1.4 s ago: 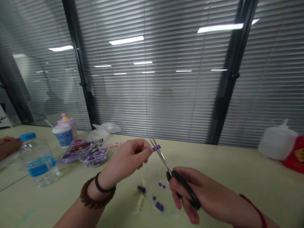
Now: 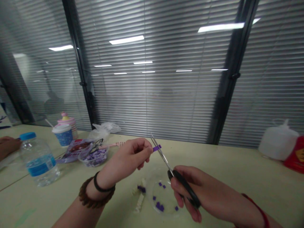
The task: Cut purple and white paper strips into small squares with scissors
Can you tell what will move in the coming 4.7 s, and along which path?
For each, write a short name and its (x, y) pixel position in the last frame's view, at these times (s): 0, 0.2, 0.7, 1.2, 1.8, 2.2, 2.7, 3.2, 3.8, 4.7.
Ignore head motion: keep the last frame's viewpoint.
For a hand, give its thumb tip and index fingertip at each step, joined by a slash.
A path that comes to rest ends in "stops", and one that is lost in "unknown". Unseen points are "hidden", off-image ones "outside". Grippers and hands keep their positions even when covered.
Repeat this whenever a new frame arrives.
right hand: (162, 181)/(175, 195) (162, 181)/(176, 195) (166, 174)/(177, 190) (163, 177)/(176, 193) (161, 178)/(175, 195) (164, 174)/(175, 189) (165, 182)/(176, 196) (165, 177)/(176, 191) (161, 177)/(173, 196) (161, 179)/(173, 196)

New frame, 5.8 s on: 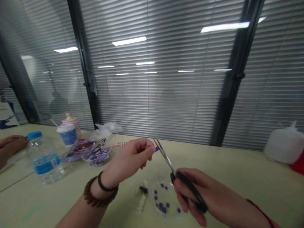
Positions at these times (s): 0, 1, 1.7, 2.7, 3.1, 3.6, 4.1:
left hand: (158, 147)/(152, 156) (161, 149)/(156, 161) (161, 148)/(157, 161) (153, 147)/(149, 155) (158, 150)/(154, 159) stops
right hand: (166, 180)/(180, 198) (163, 178)/(173, 197) (168, 173)/(176, 193) (169, 171)/(179, 191) (164, 181)/(177, 200) (166, 177)/(178, 194) (165, 180)/(178, 202)

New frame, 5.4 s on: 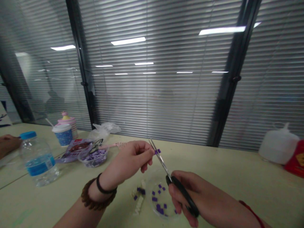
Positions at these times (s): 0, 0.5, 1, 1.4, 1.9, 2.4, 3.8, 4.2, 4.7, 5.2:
right hand: (161, 187)/(173, 200) (163, 181)/(175, 195) (162, 181)/(174, 197) (160, 181)/(171, 198) (163, 177)/(174, 195) (163, 183)/(175, 195) (164, 183)/(174, 192) (163, 184)/(173, 193) (163, 182)/(173, 193) (165, 178)/(173, 196)

